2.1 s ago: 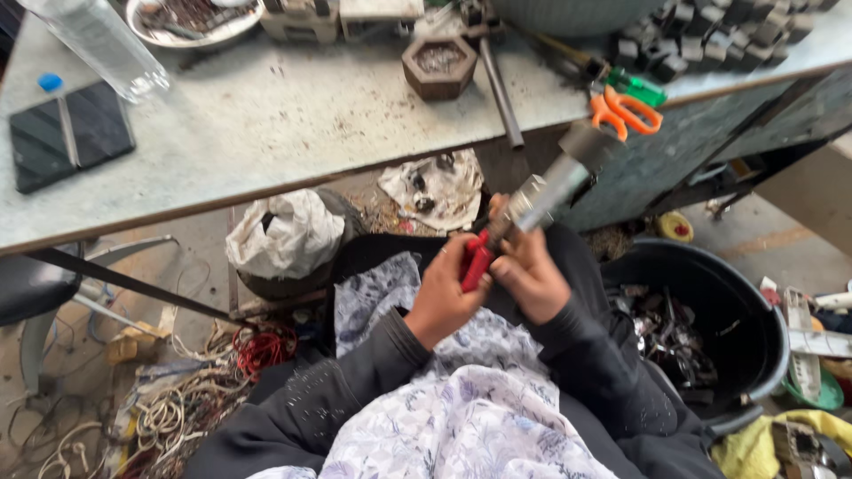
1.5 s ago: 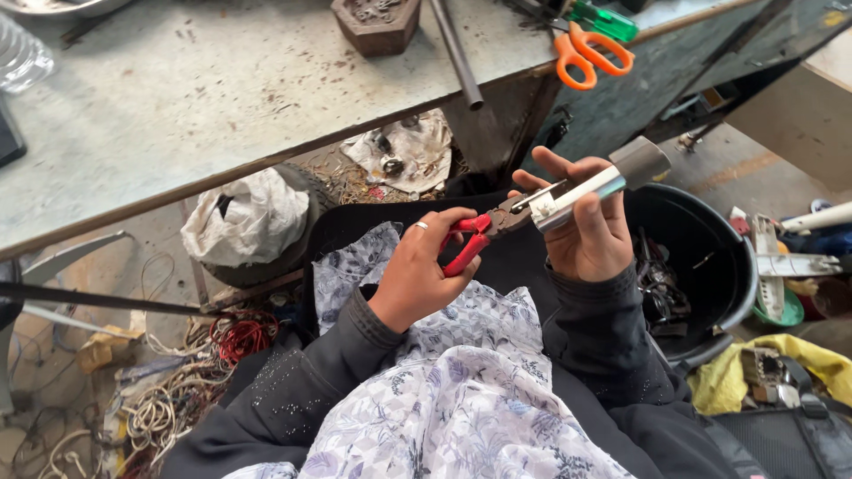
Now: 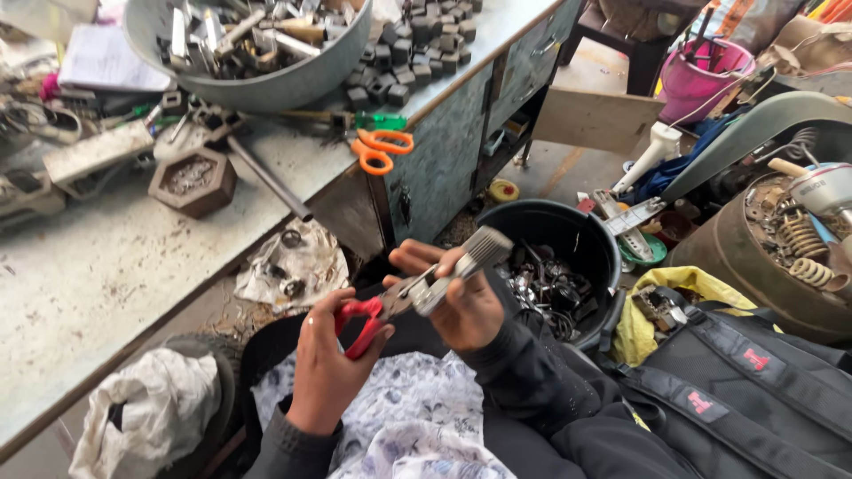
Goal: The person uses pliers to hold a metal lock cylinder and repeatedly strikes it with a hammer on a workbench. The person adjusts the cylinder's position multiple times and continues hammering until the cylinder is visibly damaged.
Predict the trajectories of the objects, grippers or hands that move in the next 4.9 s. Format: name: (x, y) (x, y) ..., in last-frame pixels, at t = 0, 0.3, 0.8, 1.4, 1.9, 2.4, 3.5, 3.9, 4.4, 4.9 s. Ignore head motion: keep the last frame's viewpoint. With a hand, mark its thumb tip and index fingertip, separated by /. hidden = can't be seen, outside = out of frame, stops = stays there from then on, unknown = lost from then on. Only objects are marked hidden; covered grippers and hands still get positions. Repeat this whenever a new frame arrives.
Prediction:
red-handled pliers: (375, 313) (361, 328) (150, 281) (125, 262) (113, 266) (122, 261) (139, 270) (137, 266) (149, 274) (150, 268)
metal lock cylinder with knob: (457, 271) (424, 291) (210, 210) (189, 210) (171, 211) (184, 208) (184, 207) (176, 205) (192, 228) (205, 232)
metal-handled hammer: (264, 173) (264, 173) (264, 173) (264, 173) (279, 173) (316, 190) (315, 202) (275, 162) (288, 171) (288, 171)
left hand: (387, 330)/(349, 292) (371, 337)/(354, 318) (157, 285)/(139, 277) (113, 292)/(97, 257) (99, 300)/(82, 261) (128, 287)/(96, 257) (143, 273)/(124, 277) (148, 269)/(123, 267) (154, 278)/(136, 271) (151, 281)/(125, 268)
right hand: (456, 285)/(442, 275) (420, 308)/(402, 295) (381, 320)/(371, 270) (364, 255)/(357, 226) (322, 199)/(312, 169) (351, 237)/(348, 200) (340, 244)/(336, 201) (316, 192)/(295, 168) (205, 240)/(163, 205) (218, 246)/(210, 215)

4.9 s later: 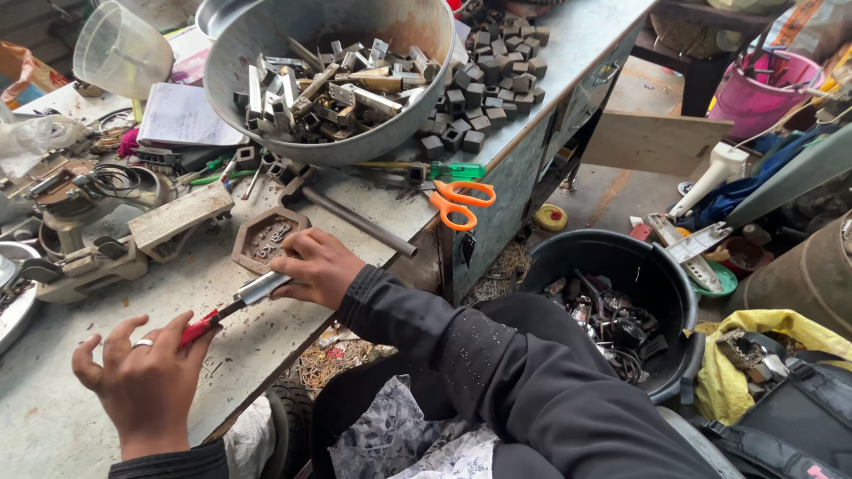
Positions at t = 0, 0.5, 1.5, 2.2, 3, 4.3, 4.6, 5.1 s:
red-handled pliers: (209, 321) (195, 310) (165, 324) (158, 319) (172, 327) (203, 328) (206, 325) (190, 318)
metal lock cylinder with knob: (266, 283) (238, 275) (238, 271) (237, 272) (238, 274) (236, 270) (237, 271) (230, 262)
left hand: (210, 335)/(185, 323) (195, 327)/(179, 320) (167, 334)/(121, 323) (174, 333)/(41, 339) (64, 353)/(119, 344) (125, 354)/(173, 329) (161, 356)/(200, 325) (210, 332)/(189, 341)
right hand: (279, 298)/(272, 266) (250, 292)/(242, 261) (247, 289)/(240, 262) (247, 288)/(240, 262) (246, 287)/(241, 262) (252, 275)/(230, 254) (250, 275)/(231, 255) (249, 269)/(225, 245)

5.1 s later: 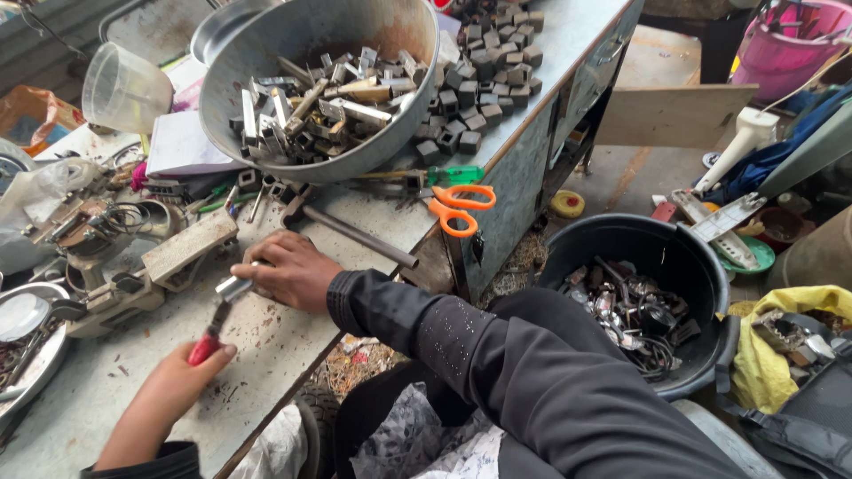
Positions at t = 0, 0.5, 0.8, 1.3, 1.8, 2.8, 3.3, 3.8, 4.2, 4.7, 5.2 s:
red-handled pliers: (209, 339) (211, 330) (215, 328) (209, 321) (209, 317) (212, 317) (207, 313) (209, 307) (203, 304) (205, 316) (199, 319)
metal lock cylinder with knob: (237, 285) (241, 286) (251, 274) (257, 267) (254, 259) (262, 260) (256, 262) (255, 252) (251, 249) (250, 257) (246, 261)
metal-handled hammer: (354, 233) (354, 233) (354, 233) (317, 233) (384, 259) (304, 230) (286, 286) (408, 300) (421, 316) (423, 326) (423, 324)
left hand: (228, 352)/(211, 361) (225, 334)/(201, 339) (227, 329)/(204, 337) (216, 327)/(194, 331) (215, 328)/(193, 328) (210, 329)/(193, 327) (207, 328)/(191, 328) (207, 318)/(196, 324) (210, 317)/(191, 323) (213, 323)/(194, 329) (209, 326)/(191, 338)
right hand: (256, 289)/(230, 268) (258, 292)/(234, 268) (298, 281)/(277, 258) (375, 235)/(353, 216) (429, 282)/(418, 249) (391, 275)/(368, 247) (357, 316)/(334, 278) (433, 345)/(428, 339) (437, 354)/(431, 356) (439, 362)/(436, 368) (436, 363)/(432, 367)

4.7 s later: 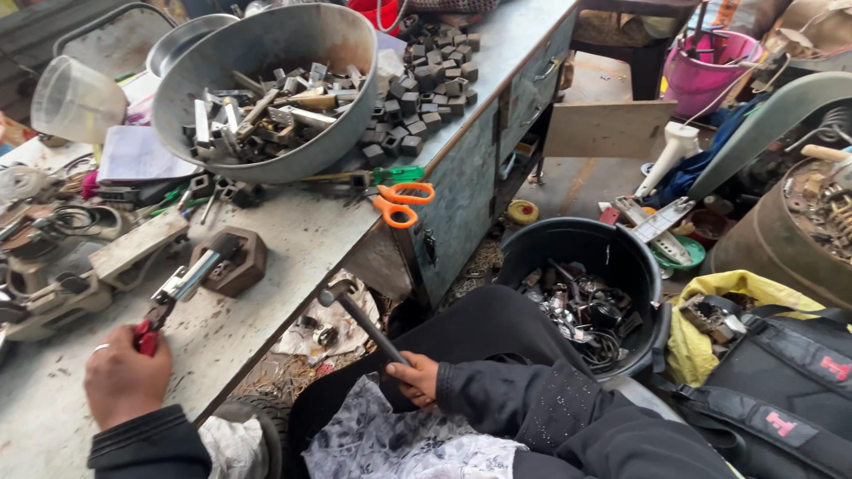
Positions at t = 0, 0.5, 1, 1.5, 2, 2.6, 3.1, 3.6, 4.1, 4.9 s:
metal-handled hammer: (369, 329) (366, 329) (362, 329) (365, 331) (377, 354) (386, 362) stops
right hand: (389, 366)/(387, 372) (386, 367)/(383, 372) (384, 368)/(380, 373) (383, 370)/(381, 373) (390, 366)/(390, 385) (398, 369)/(399, 390) (396, 378)/(400, 399) (397, 385)/(401, 407) (398, 380)/(402, 402) (392, 378)/(397, 398)

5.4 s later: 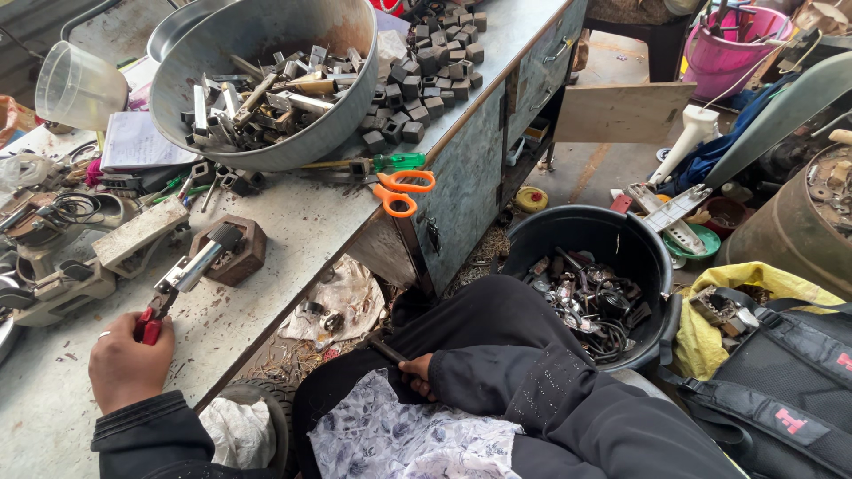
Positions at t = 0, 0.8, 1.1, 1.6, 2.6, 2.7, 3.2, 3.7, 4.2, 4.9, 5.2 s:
red-handled pliers: (150, 318) (154, 316) (155, 314) (158, 314) (160, 311) (160, 316) (169, 311) (171, 310) (169, 313) (176, 312) (164, 312)
metal lock cylinder with knob: (204, 258) (207, 257) (208, 255) (209, 254) (213, 255) (213, 259) (217, 255) (223, 252) (222, 254) (232, 255) (219, 256)
metal-handled hammer: (387, 351) (390, 351) (389, 349) (388, 350) (358, 391) (358, 359) (354, 283) (291, 233) (287, 237) (282, 242) (279, 245)
right hand: (397, 364)/(403, 382) (398, 364)/(404, 381) (400, 364)/(406, 382) (400, 365)/(407, 381) (414, 396)/(400, 378) (416, 374)/(397, 352) (401, 317)/(387, 288) (339, 277)/(326, 234) (406, 205)/(410, 169) (343, 248)/(333, 202) (328, 287)/(312, 248)

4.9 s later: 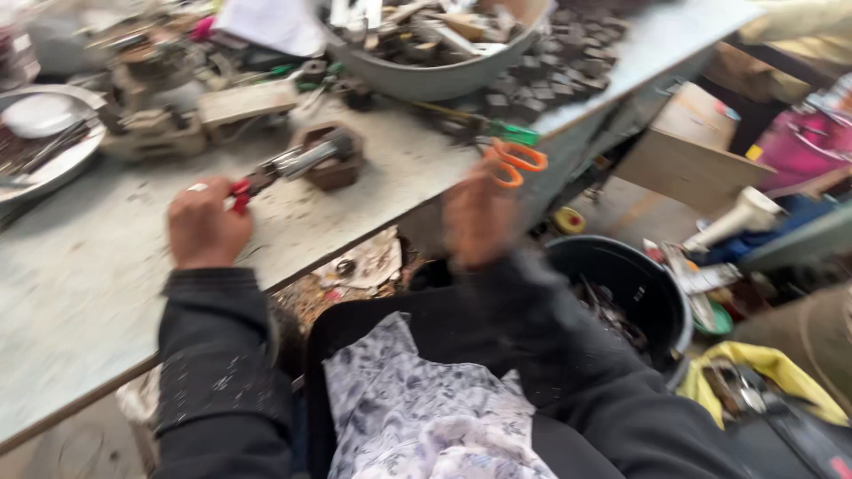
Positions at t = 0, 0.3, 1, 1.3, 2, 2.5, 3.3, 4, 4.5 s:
red-handled pliers: (245, 190) (234, 187) (234, 190) (233, 190) (230, 189) (227, 186) (230, 187) (233, 198) (233, 197)
metal lock cylinder with knob: (313, 154) (301, 151) (299, 153) (299, 152) (297, 149) (296, 150) (299, 149) (299, 158) (299, 157)
metal-handled hammer: (389, 155) (388, 157) (410, 159) (410, 157) (412, 158) (412, 159) (417, 165) (431, 186) (435, 185)
right hand: (447, 181)/(461, 132) (415, 215)/(421, 171) (432, 209)/(429, 170) (432, 215)/(432, 174) (431, 219)/(434, 178) (432, 221)/(436, 179) (435, 229)/(441, 187) (412, 236)/(445, 199) (401, 237)/(443, 199)

